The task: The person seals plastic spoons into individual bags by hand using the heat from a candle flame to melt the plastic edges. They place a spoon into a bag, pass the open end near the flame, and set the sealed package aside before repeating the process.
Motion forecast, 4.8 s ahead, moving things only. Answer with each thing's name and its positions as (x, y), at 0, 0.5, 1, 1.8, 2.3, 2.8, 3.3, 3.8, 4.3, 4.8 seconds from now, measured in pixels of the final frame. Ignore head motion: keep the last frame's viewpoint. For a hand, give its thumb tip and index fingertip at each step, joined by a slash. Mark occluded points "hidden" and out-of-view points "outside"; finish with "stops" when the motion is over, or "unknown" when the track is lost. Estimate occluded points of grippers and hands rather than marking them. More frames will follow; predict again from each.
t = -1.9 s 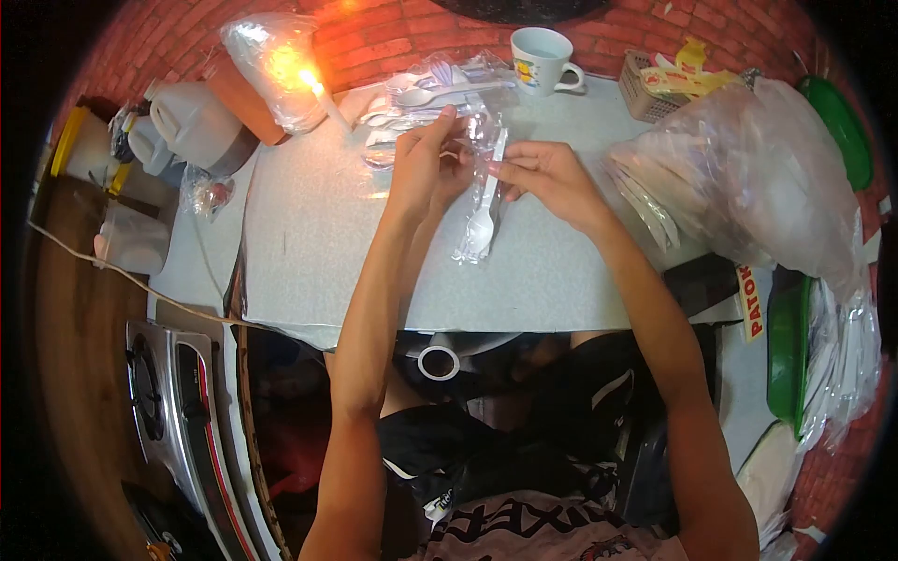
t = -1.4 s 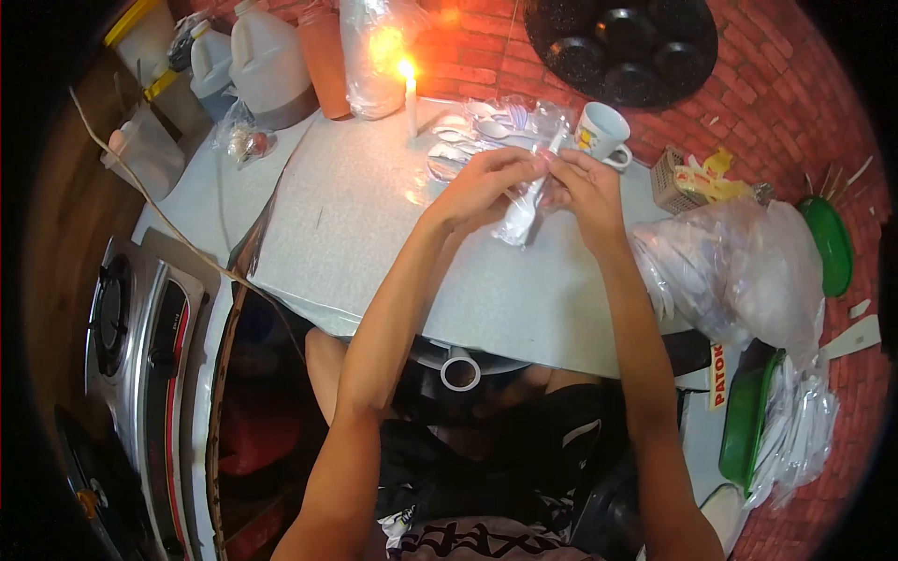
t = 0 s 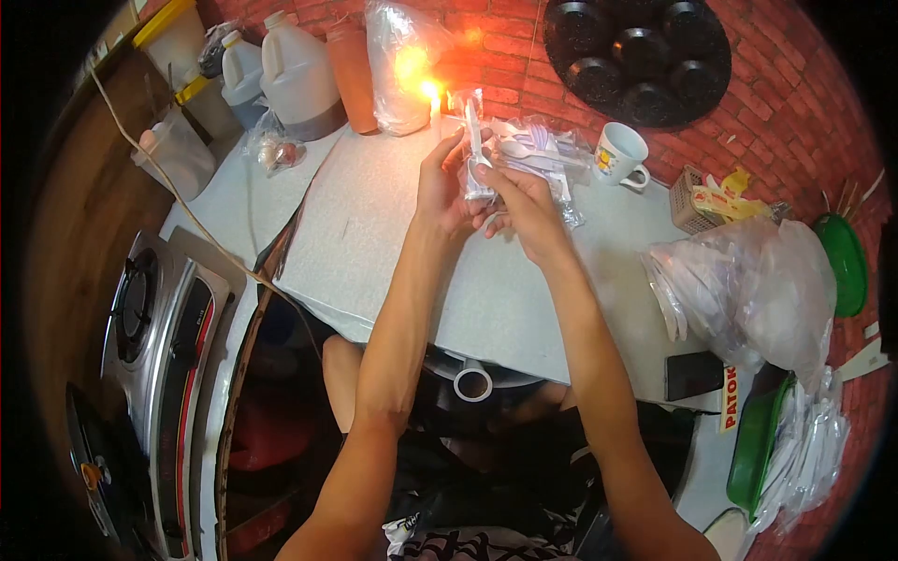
white plastic spoon in clear bag: (476, 146) (471, 147) (466, 143) (452, 141) (445, 141) (436, 145) (484, 165) (562, 244) (558, 259) (560, 276)
left hand: (456, 131)/(490, 134) (451, 129)/(483, 129) (448, 129)/(478, 128) (432, 127)/(461, 124) (428, 129)/(451, 124) (418, 132)/(439, 126) (468, 138)/(490, 140) (561, 206)/(565, 215) (562, 202)/(560, 207) (563, 204)/(564, 207)
right hand: (483, 169)/(472, 188) (488, 163)/(473, 185) (487, 165)/(472, 186) (479, 169)/(464, 185) (472, 176)/(458, 184) (466, 180)/(455, 190) (531, 151)/(518, 164) (580, 214)/(574, 218) stops

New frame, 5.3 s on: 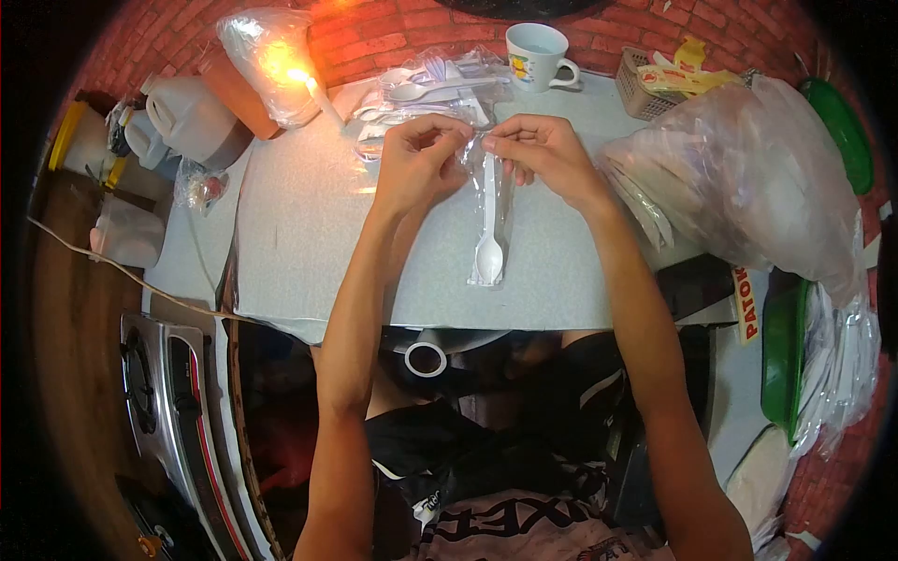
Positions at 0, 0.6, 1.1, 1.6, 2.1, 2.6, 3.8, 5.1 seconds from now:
left hand: (458, 130)/(468, 133) (461, 132)/(448, 90) (452, 128)/(442, 90) (449, 125)/(457, 128) (454, 126)/(455, 143) (452, 125)/(460, 131) (460, 138)/(463, 135) (458, 137)/(456, 126)
right hand: (491, 147)/(486, 147) (489, 155)/(481, 146) (475, 174)/(478, 186) (474, 178)/(477, 188) (472, 178)/(477, 188) (470, 180)/(473, 189) (470, 184)/(472, 192) (474, 176)/(476, 181)

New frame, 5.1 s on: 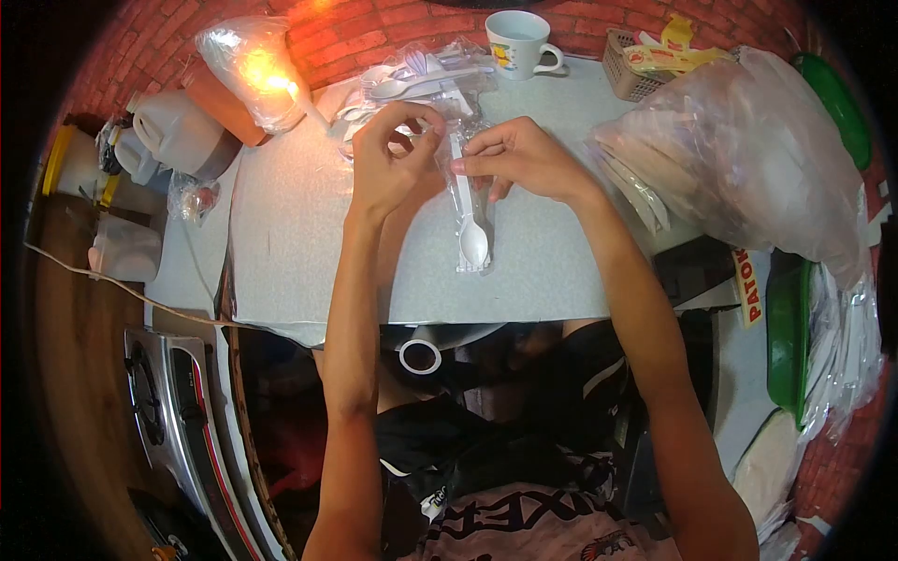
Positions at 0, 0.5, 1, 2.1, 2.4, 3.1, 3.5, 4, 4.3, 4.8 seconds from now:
white plastic spoon in clear bag: (466, 199) (467, 197) (466, 196) (465, 198) (464, 197) (490, 99) (461, 96) (460, 84) hidden hidden
left hand: (440, 131)/(437, 119) (439, 130)/(437, 121) (442, 128)/(439, 128) (429, 120)/(429, 116) (435, 120)/(432, 118) (466, 153)/(468, 136) (396, 96)/(414, 93) (468, 121)/(481, 121) (627, 195)/(635, 177) (627, 211)/(628, 186)
right hand: (458, 168)/(461, 174) (458, 165)/(460, 171) (458, 164)/(462, 171) (457, 164)/(462, 172) (458, 165)/(462, 172) (495, 101)/(485, 118) (461, 150)/(459, 148) (469, 152)/(472, 145) (462, 136)/(474, 145) (453, 143)/(466, 159)

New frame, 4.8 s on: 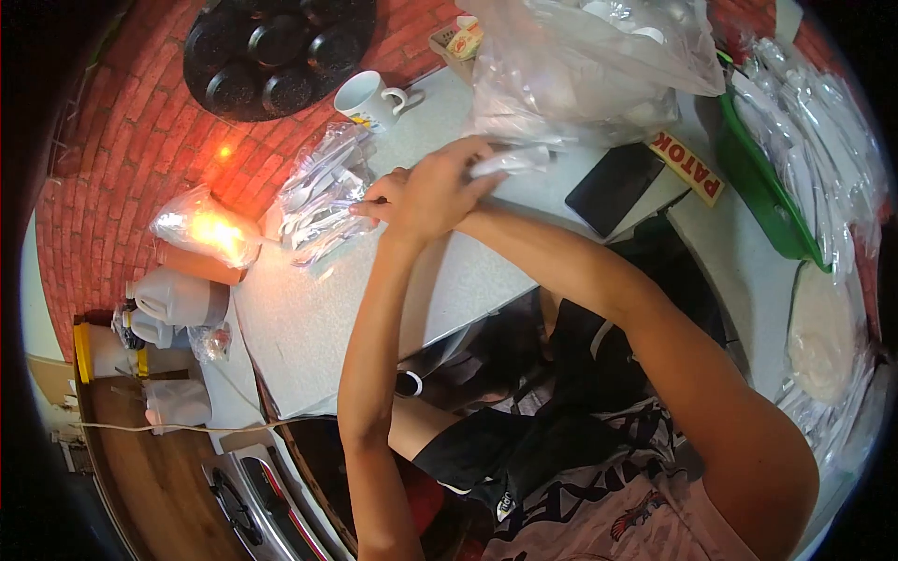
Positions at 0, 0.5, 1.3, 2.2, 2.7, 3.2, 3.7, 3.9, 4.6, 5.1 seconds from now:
bagged white spoon with napkin: (502, 163) (322, 201) (356, 227) (365, 192) (350, 182) (335, 179) (330, 169) (331, 174) (357, 237) (335, 230)
bagged white spoon with napkin: (514, 163) (411, 140) (429, 131) stops
left hand: (500, 183)/(491, 162) (301, 187)/(314, 187) (346, 198)/(352, 195) (315, 193)/(366, 198) (325, 211)/(341, 204) (326, 206)/(329, 203) (300, 203)/(315, 202) (303, 205)/(317, 201) (354, 200)/(372, 210) (309, 194)/(328, 192)
right hand: (355, 214)/(377, 218) (356, 211)/(354, 205) (366, 164)/(360, 172) (383, 132)/(378, 138) (380, 132)/(372, 136) (383, 127)/(371, 127) (384, 125)/(375, 126) (382, 124)/(371, 125) (361, 174)/(350, 176) (346, 211)/(359, 220)

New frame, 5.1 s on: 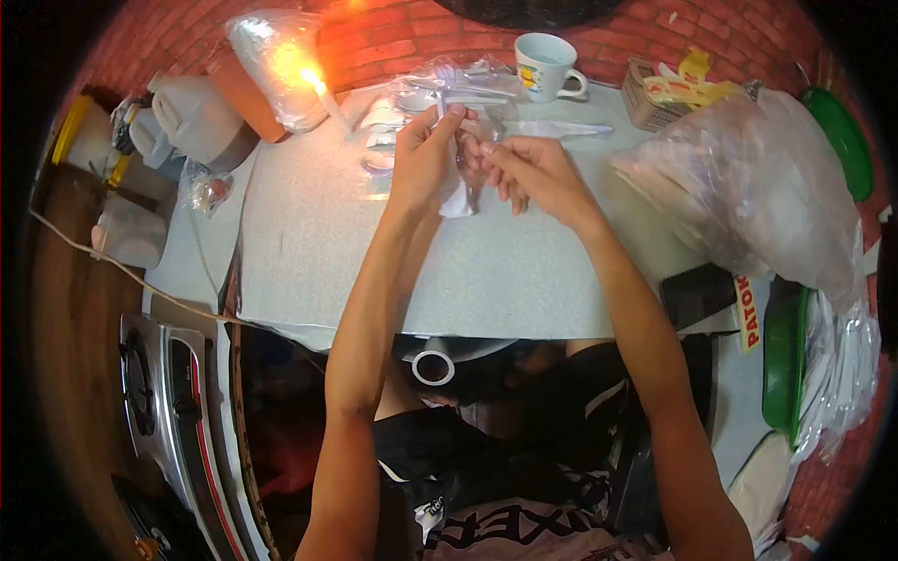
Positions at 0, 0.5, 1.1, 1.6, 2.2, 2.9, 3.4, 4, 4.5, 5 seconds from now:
bagged white spoon with napkin: (452, 161) (400, 144) (361, 103) (351, 109) (343, 111) (333, 116) (331, 121) (324, 125) (387, 144) (498, 178)
left hand: (458, 107)/(474, 119) (341, 91)/(383, 80) (353, 101)/(370, 108) (341, 106)/(358, 110) (334, 109)/(351, 117) (327, 117)/(344, 120) (321, 124)/(337, 126) (313, 126)/(330, 131) (362, 103)/(386, 103) (517, 151)/(522, 155)
right hand: (486, 153)/(484, 170) (415, 160)/(424, 174) (374, 116)/(381, 141) (362, 127)/(370, 146) (354, 132)/(366, 153) (343, 137)/(360, 161) (340, 140)/(354, 163) (335, 144)/(347, 166) (422, 129)/(431, 146) (532, 130)/(519, 131)

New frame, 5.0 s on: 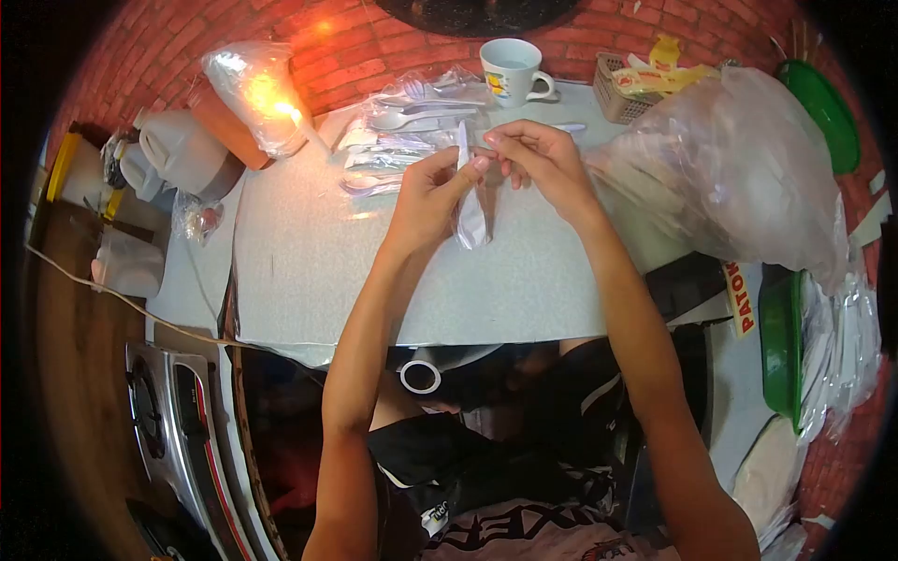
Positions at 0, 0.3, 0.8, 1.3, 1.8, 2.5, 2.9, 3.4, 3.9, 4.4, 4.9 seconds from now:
bagged white spoon with napkin: (467, 189) (473, 195) (473, 195) (497, 218) (498, 217) (499, 219) (498, 221) (499, 223) (499, 223) (494, 215) (498, 214)
left hand: (483, 161)/(490, 163) (493, 167)/(498, 168) (488, 165)/(492, 170) (434, 135)/(457, 143) (444, 158)/(455, 154) (446, 153)/(455, 145) (450, 149)/(455, 144) (456, 164)/(463, 164) (446, 155)/(455, 159) (443, 148)/(450, 153) (453, 162)/(454, 169)
right hand: (496, 138)/(485, 141) (494, 140)/(485, 137) (499, 147)/(487, 145) (478, 209)/(487, 210) (478, 209)/(487, 212) (478, 213)/(489, 215) (476, 215)/(493, 217) (477, 218)/(496, 219) (477, 216)/(494, 217) (476, 212)/(489, 217) (473, 210)/(500, 216)

